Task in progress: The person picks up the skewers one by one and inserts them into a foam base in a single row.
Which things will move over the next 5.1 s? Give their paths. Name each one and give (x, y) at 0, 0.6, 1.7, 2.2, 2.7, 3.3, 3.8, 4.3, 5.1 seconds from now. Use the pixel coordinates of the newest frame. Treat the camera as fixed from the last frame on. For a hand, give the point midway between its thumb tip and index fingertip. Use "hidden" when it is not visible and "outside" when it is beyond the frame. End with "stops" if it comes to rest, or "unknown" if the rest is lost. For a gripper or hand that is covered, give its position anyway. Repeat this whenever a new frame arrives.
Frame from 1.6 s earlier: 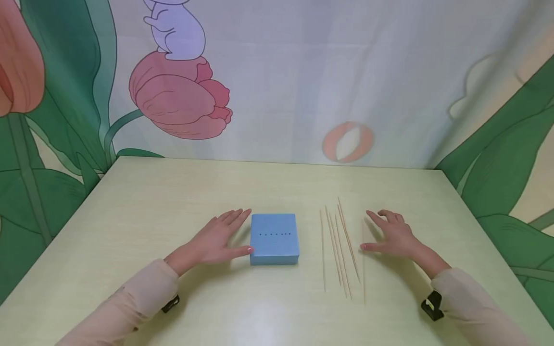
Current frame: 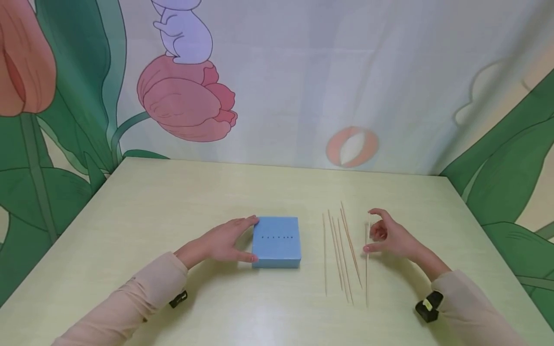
thin bamboo skewer: (367, 263) (363, 256) (347, 233) (335, 222) (317, 213) (295, 204) (280, 194) (272, 196) (266, 203)
right hand: (358, 225) (354, 212) (340, 200) (327, 191) (311, 185) (290, 181) (275, 181) (268, 188) (263, 198)

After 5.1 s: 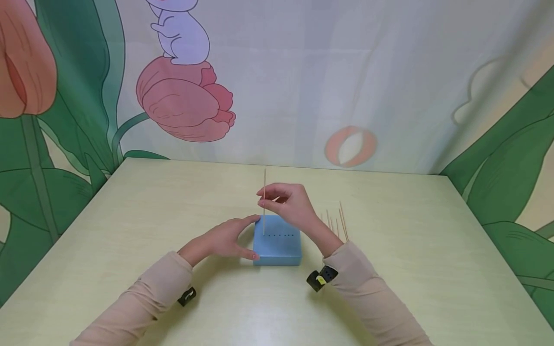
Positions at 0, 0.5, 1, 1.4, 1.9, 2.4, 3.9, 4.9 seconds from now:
right hand: (260, 197) (259, 204) (266, 209) (284, 212) (306, 216) (328, 220) (336, 209) (346, 203)

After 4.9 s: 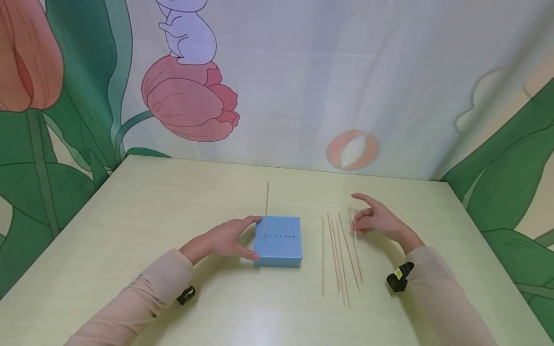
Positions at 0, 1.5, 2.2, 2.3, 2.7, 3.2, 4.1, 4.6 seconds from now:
thin bamboo skewer: (357, 242) (345, 204) (322, 201) (317, 200) (304, 198) (289, 199) (275, 202) (273, 207)
right hand: (347, 206) (335, 193) (317, 187) (313, 187) (299, 187) (285, 189) (272, 193) (270, 200)

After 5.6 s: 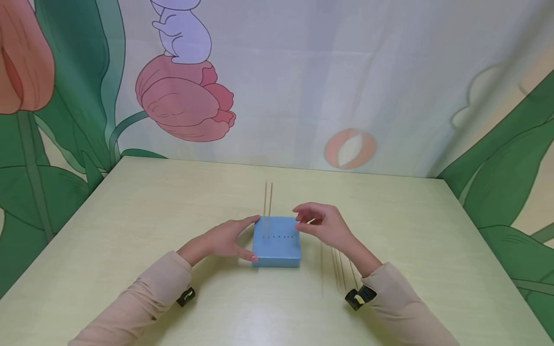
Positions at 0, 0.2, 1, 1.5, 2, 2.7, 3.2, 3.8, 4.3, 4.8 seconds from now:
thin bamboo skewer: (347, 253) (347, 253) (347, 253) (347, 253) (347, 251) (349, 252) (352, 253) (353, 243) (345, 225) (335, 211)
right hand: (293, 215) (303, 217) (330, 219) (333, 217) (333, 218) (335, 220) (340, 216) (342, 208) (337, 202) (328, 191)

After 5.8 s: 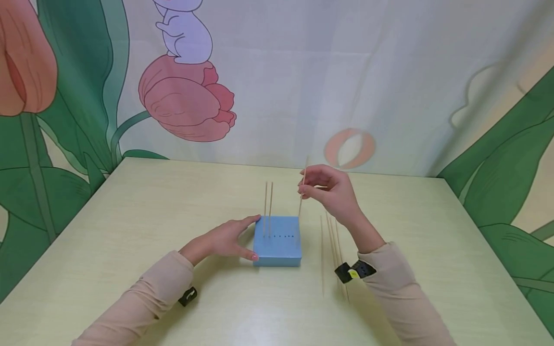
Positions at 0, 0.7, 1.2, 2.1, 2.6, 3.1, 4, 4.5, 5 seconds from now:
thin bamboo skewer: (302, 199) (283, 196) (278, 200) (278, 207) stops
right hand: (298, 182) (281, 180) (276, 187) (289, 203) (310, 209) (322, 215) (331, 228) (333, 230) (336, 228)

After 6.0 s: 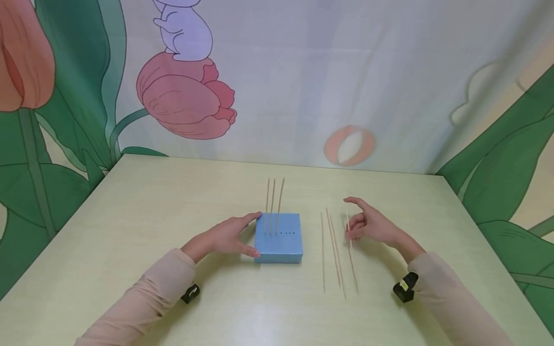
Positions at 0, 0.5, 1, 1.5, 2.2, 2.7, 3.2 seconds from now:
thin bamboo skewer: (351, 253) (347, 230) (337, 213) (320, 203) (300, 200) (289, 199) (287, 198)
right hand: (339, 212) (341, 194) (336, 181) (315, 184) (295, 187) (285, 189) (283, 190)

